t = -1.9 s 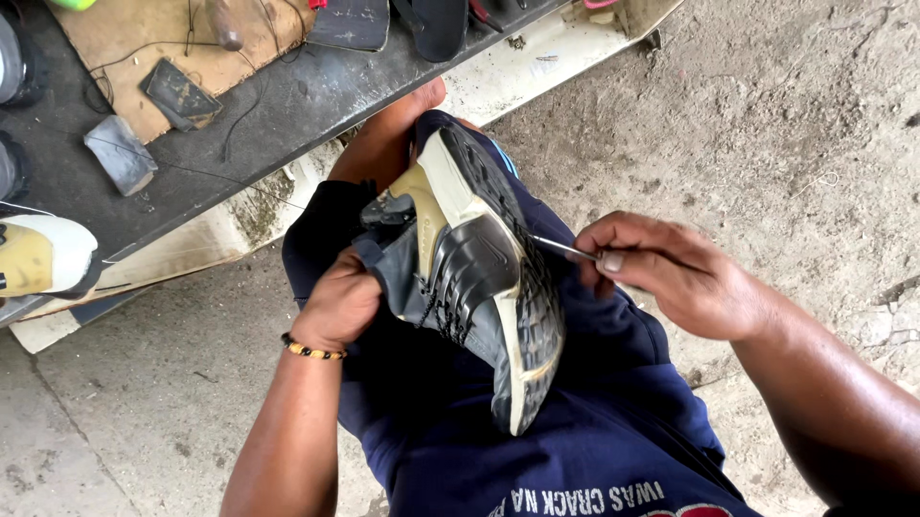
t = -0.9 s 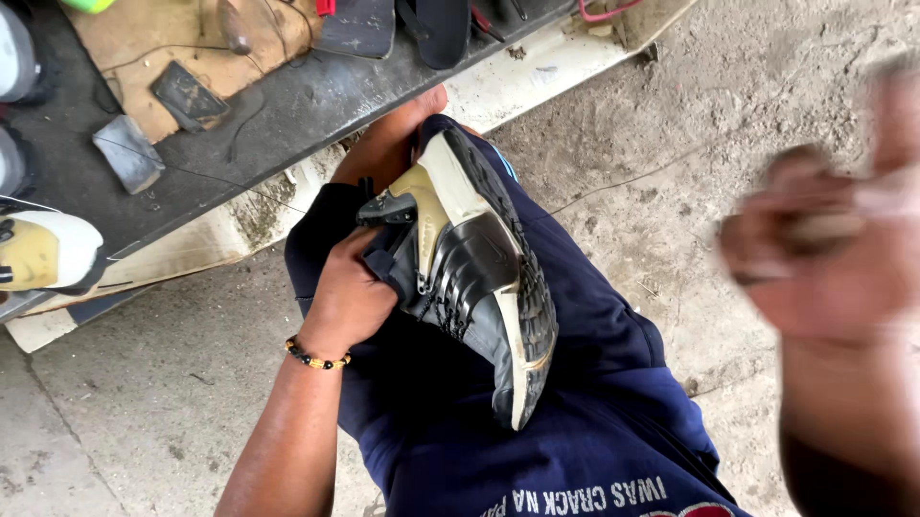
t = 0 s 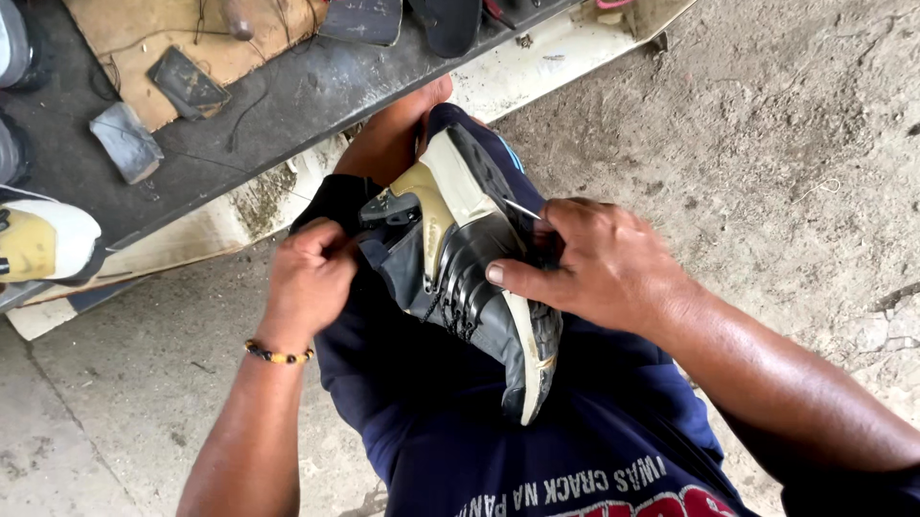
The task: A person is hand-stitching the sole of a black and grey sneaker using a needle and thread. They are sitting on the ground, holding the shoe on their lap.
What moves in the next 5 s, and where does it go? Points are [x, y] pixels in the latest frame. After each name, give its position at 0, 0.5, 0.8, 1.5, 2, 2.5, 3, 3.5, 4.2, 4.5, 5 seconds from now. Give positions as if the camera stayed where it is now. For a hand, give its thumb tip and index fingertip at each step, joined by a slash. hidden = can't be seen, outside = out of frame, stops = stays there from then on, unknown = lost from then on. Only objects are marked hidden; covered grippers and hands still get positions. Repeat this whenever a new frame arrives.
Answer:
black and grey sneaker: [474, 258] [470, 273] [469, 275] [469, 275] [459, 281] [459, 273] [468, 272] [474, 285] [492, 262] [481, 278] [472, 268]
stitching awl with dark handle: [538, 218] [580, 225] [633, 213] [559, 273] [557, 276] [550, 244] [539, 243] [536, 259] [603, 226] [624, 214] [548, 244]
thin black thread: hidden hidden hidden [541, 243] hidden hidden hidden hidden [551, 223] hidden hidden
left hand: [361, 244]/[341, 260] [411, 263]/[424, 179] [444, 292]/[440, 228] [442, 292]/[445, 243] [453, 297]/[465, 257] [379, 265]/[380, 267] [351, 250]/[370, 238] [421, 239]/[438, 247] [430, 265]/[431, 271] [455, 275]/[443, 241] [334, 252]/[331, 262]
right hand: [496, 271]/[553, 247] [542, 244]/[565, 192] [640, 250]/[612, 213] [577, 287]/[544, 260] [558, 281]/[533, 264] [537, 253]/[535, 247] [549, 256]/[548, 246] [545, 266]/[539, 263] [548, 269]/[606, 245] [626, 215]/[608, 251] [521, 317]/[546, 286]

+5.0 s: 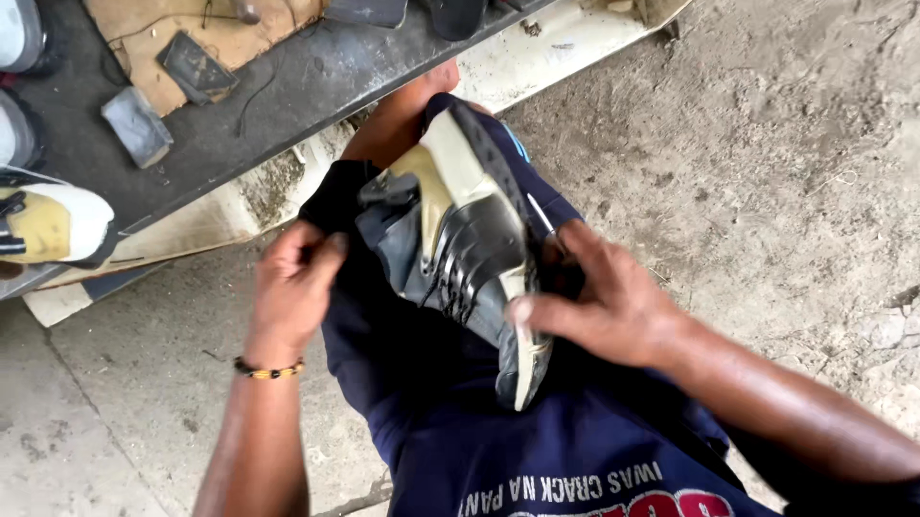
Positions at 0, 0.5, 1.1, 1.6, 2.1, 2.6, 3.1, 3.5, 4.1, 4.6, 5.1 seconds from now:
stitching awl with dark handle: [552, 231] [576, 227] [584, 236] [704, 208] [610, 223] [552, 217] [685, 169] [577, 257] [571, 254] [556, 248] [550, 250]
left hand: [340, 241]/[337, 250] [390, 244]/[391, 252] [382, 256]/[388, 248] [364, 260]/[361, 245] [411, 256]/[413, 240] [368, 237]/[340, 267] [443, 271]/[436, 205] [442, 271]/[436, 214] [442, 270]/[439, 216] [445, 270]/[450, 225] [452, 275]/[463, 237]
right hand: [524, 304]/[550, 274] [584, 231]/[569, 219] [600, 241]/[582, 236] [688, 214]/[658, 174] [568, 260]/[558, 199] [508, 270]/[566, 249] [663, 204]/[649, 185] [583, 272]/[553, 238] [588, 267]/[554, 240] [583, 253]/[550, 237] [550, 248]/[525, 241]

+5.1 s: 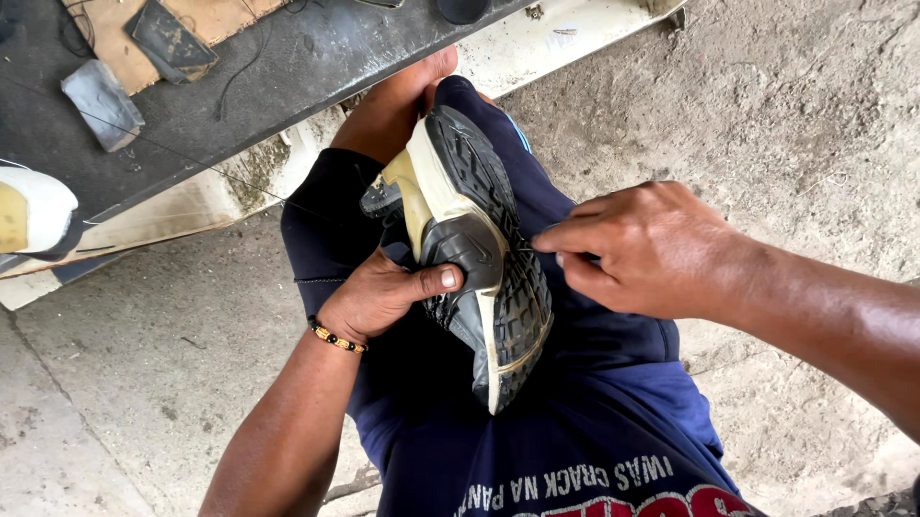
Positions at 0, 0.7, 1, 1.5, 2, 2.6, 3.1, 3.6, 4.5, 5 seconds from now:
stitching awl with dark handle: [563, 253] [543, 237] [537, 241] [540, 240] [540, 237] [545, 249] [543, 240] [544, 249] [546, 243] [543, 241]
left hand: [457, 276]/[469, 234] [346, 248]/[351, 238] [327, 287]/[330, 272] [323, 273]/[316, 256] [287, 279]/[298, 276] [397, 257]/[395, 248] [299, 269]/[320, 256] [392, 228]/[407, 215] [375, 269]/[373, 256] [347, 254]/[355, 250]
right hand: [564, 251]/[537, 241] [554, 243]/[545, 235] [547, 249]/[559, 238] [549, 246]/[563, 237] [549, 246]/[563, 236] [566, 250]/[553, 247] [558, 245]/[551, 238] [562, 252]/[548, 249] [563, 251]/[550, 241] [560, 248]/[548, 239]

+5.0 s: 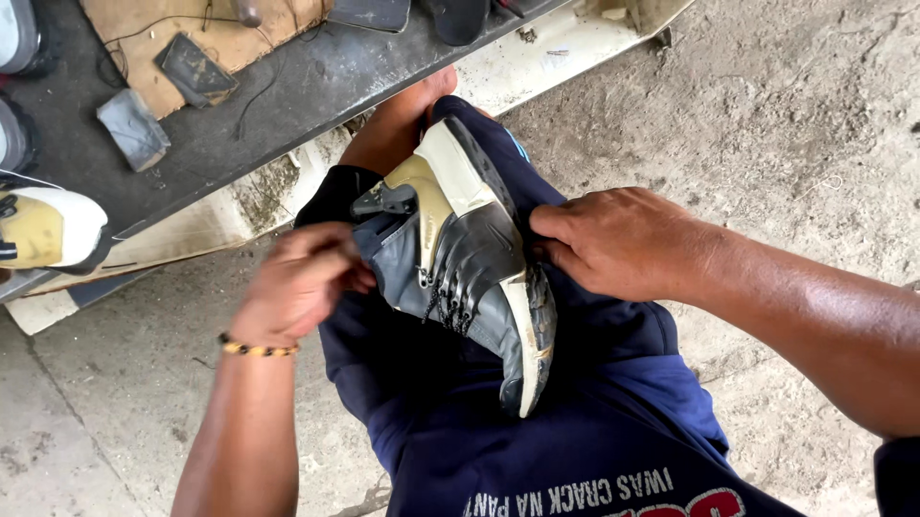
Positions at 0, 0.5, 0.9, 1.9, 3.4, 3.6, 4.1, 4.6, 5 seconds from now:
stitching awl with dark handle: [538, 241] [545, 251] [557, 236] [664, 189] [682, 220] [833, 201] [669, 211] [534, 230] [677, 162]
thin black thread: hidden hidden hidden [597, 208] [600, 209] [651, 169] [529, 227] [348, 274] [322, 268]
left hand: [355, 260]/[362, 256] [405, 240]/[411, 237] [407, 238]/[411, 236] [446, 276]/[439, 237] [346, 304]/[348, 286] [373, 308]/[371, 306] [380, 290]/[374, 295] [331, 278]/[303, 316] [322, 274]/[304, 262]
right hand: [553, 246]/[543, 240] [557, 251]/[549, 249] [557, 247]/[584, 244] [635, 225]/[629, 239] [673, 221]/[637, 223] [872, 103]/[821, 103] [602, 242]/[590, 264] [494, 304]/[546, 255] [643, 188]/[633, 178]

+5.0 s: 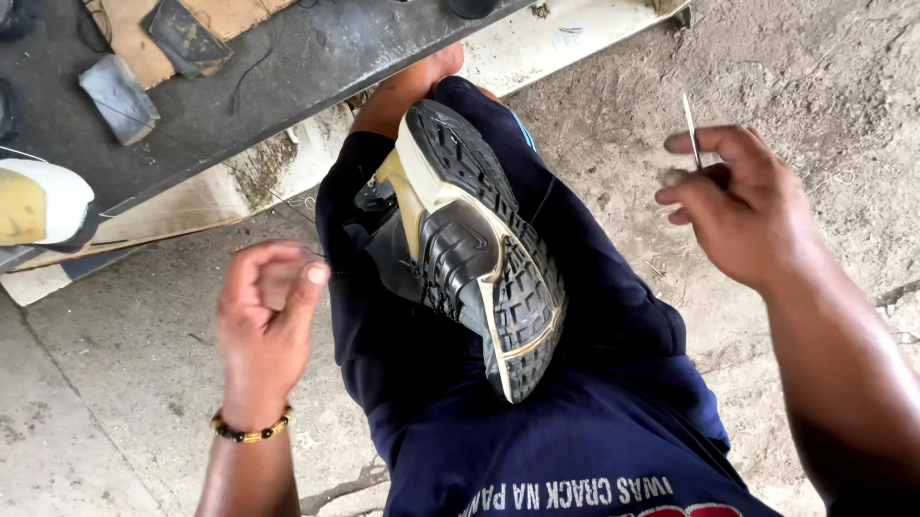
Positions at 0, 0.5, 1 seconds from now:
stitching awl with dark handle: [697, 155] [579, 251] [610, 246]
thin black thread: [316, 254] [432, 233] [548, 212]
left hand: [316, 260]/[297, 246] [395, 272]/[405, 205] [456, 283]/[465, 241]
right hand: [659, 182]/[648, 170] [551, 320]/[545, 237] [614, 269]/[594, 254]

